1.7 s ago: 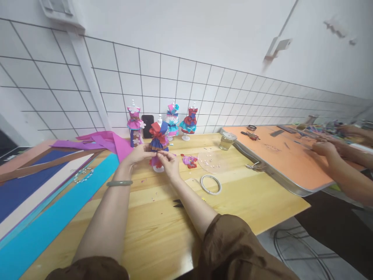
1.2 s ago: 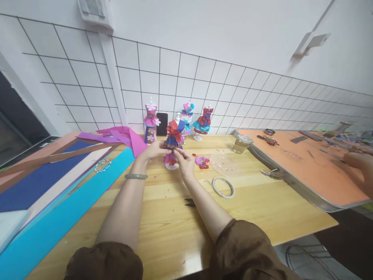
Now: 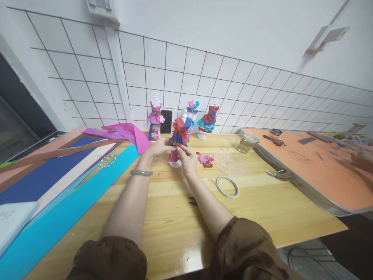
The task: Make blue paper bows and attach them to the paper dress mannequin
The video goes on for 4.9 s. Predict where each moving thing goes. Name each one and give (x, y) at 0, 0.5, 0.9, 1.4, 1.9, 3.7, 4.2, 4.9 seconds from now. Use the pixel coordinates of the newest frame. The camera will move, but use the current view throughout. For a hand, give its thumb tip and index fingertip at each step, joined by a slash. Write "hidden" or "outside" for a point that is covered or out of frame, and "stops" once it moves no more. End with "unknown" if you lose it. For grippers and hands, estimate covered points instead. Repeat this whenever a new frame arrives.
right hand: (179, 148)/(178, 145) (179, 147)/(178, 145) (179, 147)/(178, 145) (181, 148)/(180, 145) (189, 153)/(186, 151) (229, 168)/(230, 170) (230, 167)/(229, 166) (218, 161)/(219, 165)

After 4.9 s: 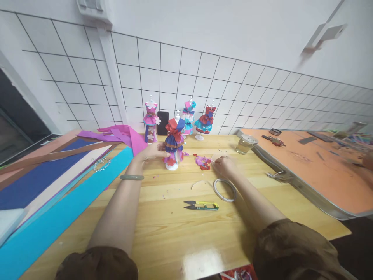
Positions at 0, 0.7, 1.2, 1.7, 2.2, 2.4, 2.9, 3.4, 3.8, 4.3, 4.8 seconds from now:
left hand: (170, 156)/(175, 146) (174, 154)/(177, 142) (178, 150)/(179, 141) (179, 150)/(179, 141) (177, 149)/(176, 144) (177, 149)/(176, 145) (178, 149)/(176, 146) (177, 149)/(176, 143) (177, 148)/(177, 141) (179, 151)/(178, 142) (171, 153)/(173, 144)
right hand: (215, 163)/(217, 167) (204, 154)/(202, 154) (186, 147)/(185, 145) (183, 146)/(181, 144) (182, 147)/(180, 144) (182, 148)/(180, 144) (182, 147)/(179, 145) (182, 147)/(179, 145) (185, 146)/(182, 142) (184, 147)/(182, 144) (191, 145)/(189, 141)

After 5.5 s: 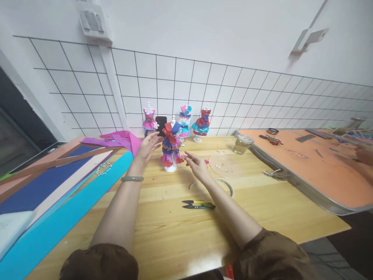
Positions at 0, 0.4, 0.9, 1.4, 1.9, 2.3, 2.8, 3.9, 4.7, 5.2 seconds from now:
mannequin in red and blue paper dress: (171, 145) (171, 145) (171, 144) (171, 144) (171, 145) (171, 146) (168, 146) hidden (195, 131) (195, 131)
left hand: (157, 139)/(159, 133) (173, 150)/(171, 134) (175, 149)/(172, 135) (175, 151)/(172, 134) (173, 153)/(172, 136) (166, 148)/(164, 133) (131, 130)/(134, 130) (130, 130)/(130, 129) (132, 131)/(132, 131) (135, 132)/(135, 132)
right hand: (187, 158)/(184, 152) (181, 156)/(177, 147) (179, 156)/(175, 149) (183, 155)/(180, 148) (184, 157)/(183, 149) (193, 146)/(194, 140) (172, 116)/(173, 118) unknown

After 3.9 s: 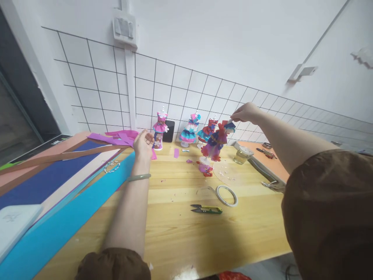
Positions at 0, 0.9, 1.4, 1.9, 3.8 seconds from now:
left hand: (147, 131)/(146, 130) (148, 132)/(148, 132) (151, 133)/(150, 133) (156, 135)/(153, 134) (182, 156)/(179, 150)

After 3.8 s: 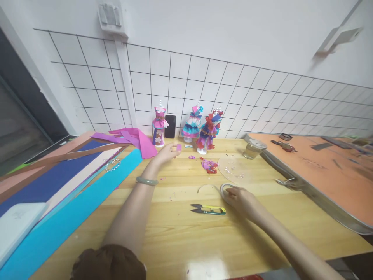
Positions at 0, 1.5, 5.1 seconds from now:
left hand: (181, 153)/(179, 146) (164, 180)/(165, 175) (162, 179)/(165, 175)

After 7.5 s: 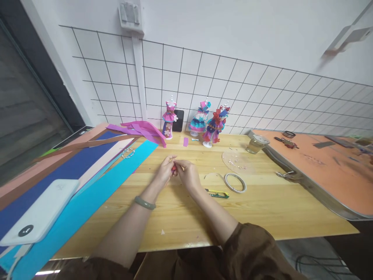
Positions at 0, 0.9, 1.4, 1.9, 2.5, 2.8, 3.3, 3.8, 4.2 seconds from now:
mannequin in red and blue paper dress: (213, 128) (213, 128) (213, 128) (213, 128) (213, 128) (213, 128) (213, 126) (208, 130) (197, 136)
left hand: (177, 160)/(177, 157) (176, 162)/(176, 157) (166, 154)/(180, 153) (166, 156)/(179, 150) (188, 147)/(193, 149) (203, 140)/(200, 137) (205, 136)/(202, 132) (204, 138)/(201, 130) (197, 140)/(194, 132)
right hand: (177, 164)/(170, 165) (172, 166)/(170, 157) (168, 170)/(166, 158) (158, 160)/(159, 146) (208, 185)/(203, 178) (236, 149)/(231, 151) (219, 103)/(221, 110) (216, 103)/(217, 112) (208, 103)/(208, 115)

